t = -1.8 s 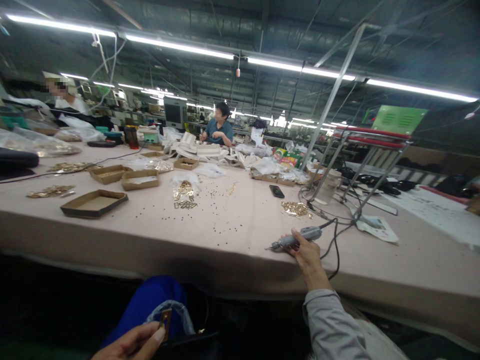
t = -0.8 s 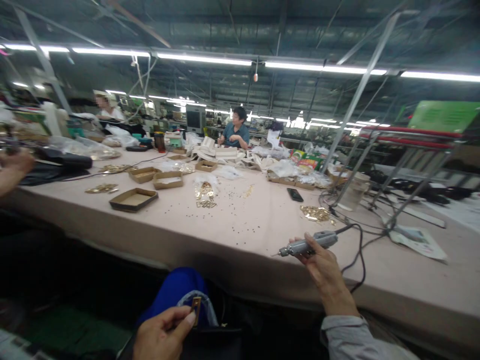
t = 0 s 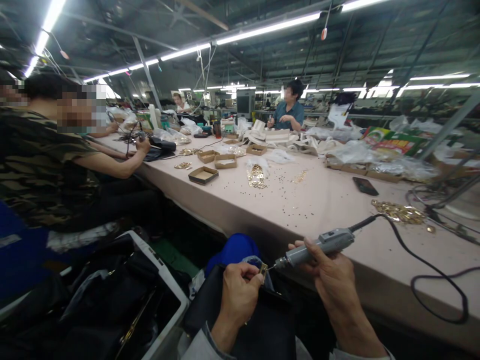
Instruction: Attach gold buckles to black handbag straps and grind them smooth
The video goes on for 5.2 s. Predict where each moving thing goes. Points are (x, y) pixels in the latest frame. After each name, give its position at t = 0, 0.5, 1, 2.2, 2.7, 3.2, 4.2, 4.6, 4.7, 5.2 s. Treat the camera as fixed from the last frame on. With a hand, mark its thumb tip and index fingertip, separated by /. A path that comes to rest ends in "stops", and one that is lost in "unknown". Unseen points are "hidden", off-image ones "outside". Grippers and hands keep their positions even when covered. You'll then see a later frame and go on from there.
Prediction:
gray corded electric screwdriver: (318, 248) (315, 247) (314, 248) (317, 251) (305, 254) (311, 253) (413, 248) (386, 243) (381, 243) (377, 245)
black handbag: (247, 320) (247, 320) (246, 319) (246, 318) (250, 317) (253, 322) (254, 302) (268, 292) stops
left hand: (261, 275)/(264, 278) (259, 277)/(263, 279) (259, 276)/(262, 279) (259, 277)/(262, 280) (261, 275)/(261, 281) (264, 278)/(264, 281) (266, 265)/(261, 268) (269, 260)/(260, 266) stops
right hand: (305, 238)/(308, 241) (301, 238)/(306, 238) (297, 239)/(307, 238) (296, 243)/(307, 242) (277, 248)/(290, 244) (282, 262)/(291, 254) (407, 228)/(414, 235) (381, 229)/(386, 233) (378, 230)/(383, 235) (372, 230)/(379, 237)

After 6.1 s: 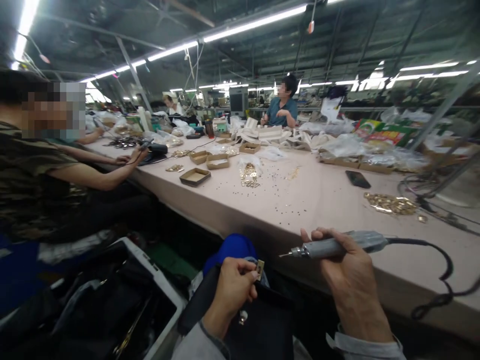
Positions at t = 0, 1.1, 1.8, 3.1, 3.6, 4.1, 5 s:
gray corded electric screwdriver: (341, 245) (307, 258) (307, 259) (307, 260) (307, 261) (308, 261) (286, 248)
right hand: (330, 232)/(334, 235) (294, 244)/(300, 246) (294, 243)/(299, 246) (293, 244)/(301, 250) (294, 246)/(301, 250) (294, 246)/(302, 250) (260, 245)/(267, 252)

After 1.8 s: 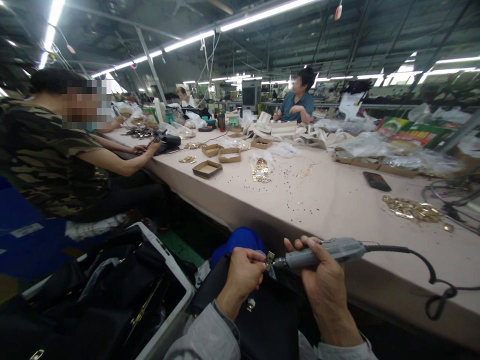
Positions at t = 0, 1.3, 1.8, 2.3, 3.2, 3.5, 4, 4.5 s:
gray corded electric screwdriver: (322, 255) (321, 256) (321, 257) (323, 257) (303, 242) (288, 236) (289, 243) (301, 247)
right hand: (309, 238)/(314, 242) (308, 240)/(315, 246) (309, 241)/(315, 246) (309, 241)/(317, 246) (276, 237)/(282, 244) (262, 242)/(268, 251) (262, 249)/(269, 256) (273, 242)/(278, 255)

